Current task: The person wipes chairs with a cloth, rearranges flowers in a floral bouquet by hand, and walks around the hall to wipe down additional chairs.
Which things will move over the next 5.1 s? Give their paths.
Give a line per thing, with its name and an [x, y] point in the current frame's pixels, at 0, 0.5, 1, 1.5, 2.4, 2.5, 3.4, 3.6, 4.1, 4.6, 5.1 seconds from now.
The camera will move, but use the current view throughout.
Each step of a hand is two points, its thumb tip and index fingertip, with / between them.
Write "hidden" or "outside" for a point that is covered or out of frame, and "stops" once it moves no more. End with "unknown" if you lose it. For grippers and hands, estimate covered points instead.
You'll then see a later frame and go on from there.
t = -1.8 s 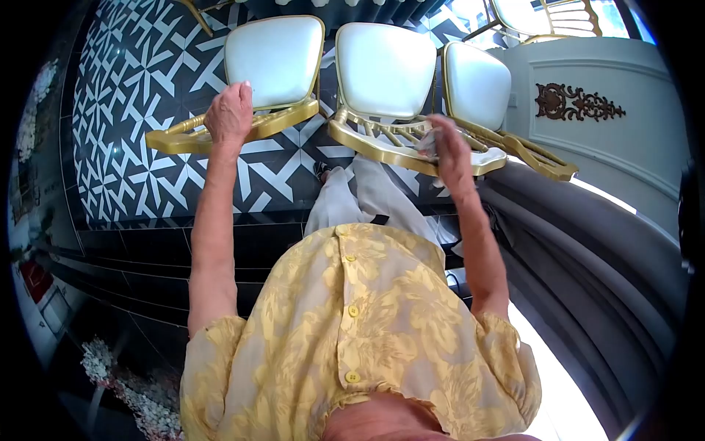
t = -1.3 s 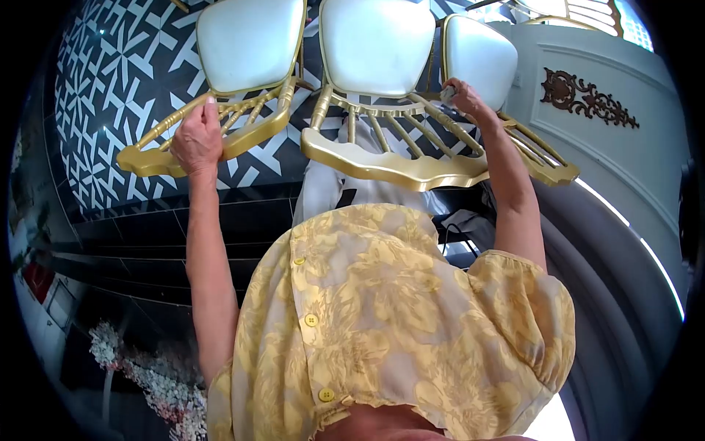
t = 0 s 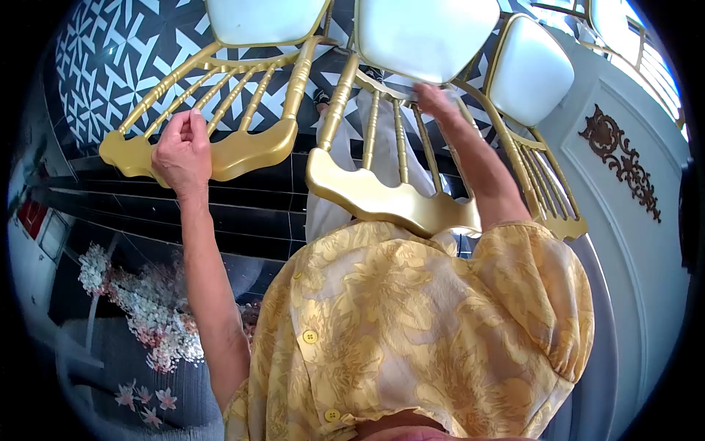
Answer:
small grey-white cloth: [420, 93] [369, 86] [396, 100] [410, 122] [429, 108] [439, 114] [419, 88] [268, 99] [291, 48] [283, 93] [264, 78]
left hand: [195, 112]/[194, 116] [196, 112]/[194, 117] [197, 112]/[197, 117] [199, 111]/[196, 115] [200, 111]/[196, 112] [200, 112]/[195, 113] [189, 113]/[183, 104] [189, 111]/[178, 98] [97, 144]/[91, 132] [120, 123]/[114, 116] [116, 125]/[114, 123]
right hand: [417, 94]/[415, 92] [372, 95]/[360, 94] [403, 92]/[391, 90] [421, 120]/[410, 120] [437, 110]/[427, 112] [446, 124]/[438, 128] [422, 84]/[413, 79] [299, 108]/[278, 109] [301, 45]/[291, 47] [279, 84]/[279, 82] [264, 79]/[264, 83]

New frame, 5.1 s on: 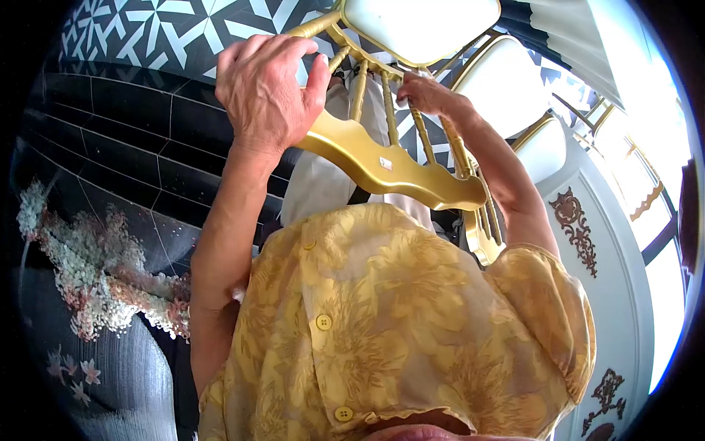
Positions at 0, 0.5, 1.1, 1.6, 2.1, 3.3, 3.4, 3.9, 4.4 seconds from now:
small grey-white cloth: [403, 95] [387, 69] [385, 124] [354, 81] [339, 50] [327, 4] outside [345, 2] outside
left hand: [321, 58]/[311, 50] [316, 56]/[308, 50] [317, 57]/[309, 53] [312, 56]/[307, 52] [300, 52]/[307, 39] [318, 68]/[318, 40] [302, 91]/[313, 55] [130, 51]/[140, 52] outside
right hand: [404, 96]/[398, 98] [400, 69]/[386, 64] [396, 118]/[382, 122] [364, 80]/[350, 80] [348, 46]/[334, 44] [334, 3]/outside outside outside outside

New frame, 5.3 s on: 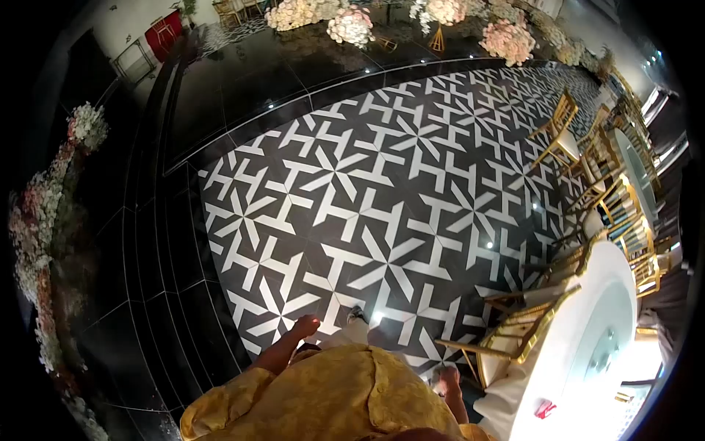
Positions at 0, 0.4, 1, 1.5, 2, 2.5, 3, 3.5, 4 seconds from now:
small grey-white cloth: [437, 381] [438, 331] [419, 171] [393, 138] [366, 83] [347, 48] [333, 25] [342, 20] [350, 17]
left hand: [319, 324]/[314, 328] [326, 248]/[322, 251] [315, 227]/[310, 226] [300, 160]/[302, 165] [297, 118]/[296, 122] [288, 73]/[288, 78] [284, 62]/[283, 66] [296, 27]/[297, 30] [298, 15]/[299, 17]
right hand: [439, 370]/[441, 371] [439, 325]/[442, 326] [417, 162]/[419, 162] [389, 133]/[391, 134] [389, 130]/[391, 131] [352, 54]/[358, 58] [331, 21]/[330, 23] [355, 40]/[357, 41] [349, 15]/[351, 17]

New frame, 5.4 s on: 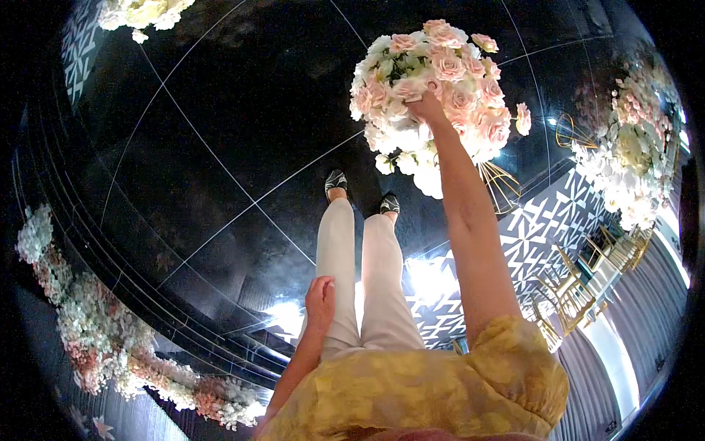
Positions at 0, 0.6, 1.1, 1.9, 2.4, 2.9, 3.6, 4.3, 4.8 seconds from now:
small grey-white cloth: hidden hidden hidden [549, 287] hidden hidden [468, 205] [457, 196] [454, 198]
pink and white rose bouquet on gold stand: [434, 101] [448, 136] [485, 179] [460, 186] [450, 179] [461, 179] [458, 180] [456, 183] [452, 187]
loose pink rose head: hidden [512, 181] [551, 274] [558, 261] [479, 212] [479, 201] [461, 151] [467, 146] [467, 148]
left hand: [330, 284]/[332, 280] [340, 169]/[340, 169] [463, 257]/[450, 217] [440, 212]/[431, 201] [419, 201]/[392, 190] [485, 193]/[474, 187] [464, 162]/[462, 153] [466, 156]/[467, 143] [464, 159]/[465, 147]
right hand: [404, 104]/[417, 99] [500, 202]/[513, 173] [539, 287]/[547, 264] [562, 261]/[559, 262] [489, 208]/[487, 205] [493, 205]/[492, 200] [482, 166]/[484, 163] [466, 160]/[466, 156] [465, 162]/[464, 158]

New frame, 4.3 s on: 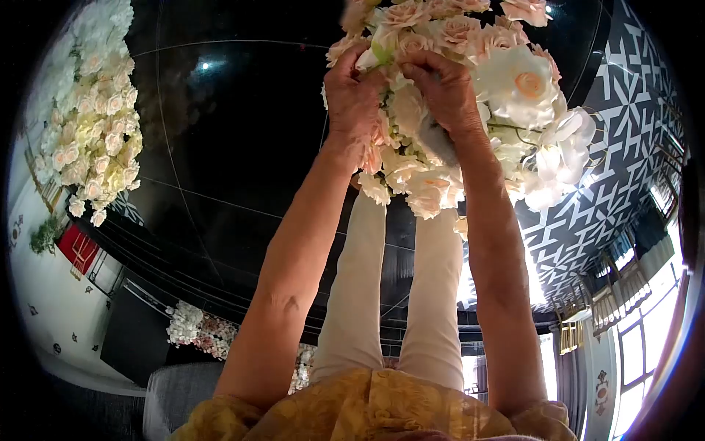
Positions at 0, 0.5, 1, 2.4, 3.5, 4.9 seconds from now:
small grey-white cloth: [437, 140] [435, 145] [433, 146] [431, 147] [476, 177] hidden
pink and white rose bouquet on gold stand: [457, 99] [454, 109] [457, 112] [461, 120] [455, 111] [460, 109]
loose pink rose head: [380, 49] [383, 51] [387, 48] [399, 56] [400, 58] [479, 130]
left hand: [391, 66]/[379, 43] [394, 72]/[383, 51] [395, 69]/[383, 49] [392, 67]/[402, 45] [360, 108]/[365, 111] [402, 150]/[408, 146]
right hand: [408, 68]/[404, 60] [408, 74]/[404, 66] [406, 75]/[401, 65] [412, 73]/[408, 64] [477, 110]/[474, 87] [520, 186]/[526, 155]

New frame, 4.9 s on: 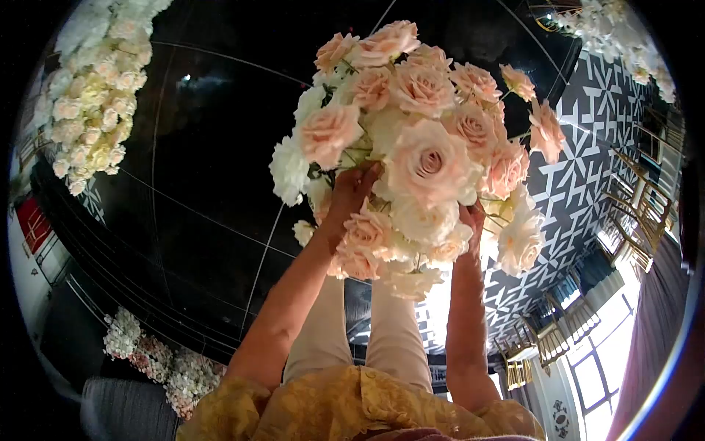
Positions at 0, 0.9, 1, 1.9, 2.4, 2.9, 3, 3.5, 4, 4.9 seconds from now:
small grey-white cloth: hidden hidden hidden [409, 282] [446, 325] [453, 335] [453, 336] [395, 347] [179, 316] [62, 243]
pink and white rose bouquet on gold stand: [416, 154] [456, 99] [467, 94] [449, 77] [478, 84] [527, 108] stops
left hand: [378, 169]/[380, 169] [585, 254]/[580, 214] [599, 247]/[596, 209] [590, 153]/[545, 130] [581, 160]/[556, 104] [667, 295]/[666, 169] unknown
right hand: [453, 199]/[458, 181] [522, 264]/[517, 243] [520, 254]/[513, 234] [477, 222]/[474, 207] [493, 290]/[487, 268] [468, 315]/[458, 303] [466, 316]/[455, 307] [381, 317]/[374, 308] [142, 287]/[148, 282] [54, 236]/[57, 232]

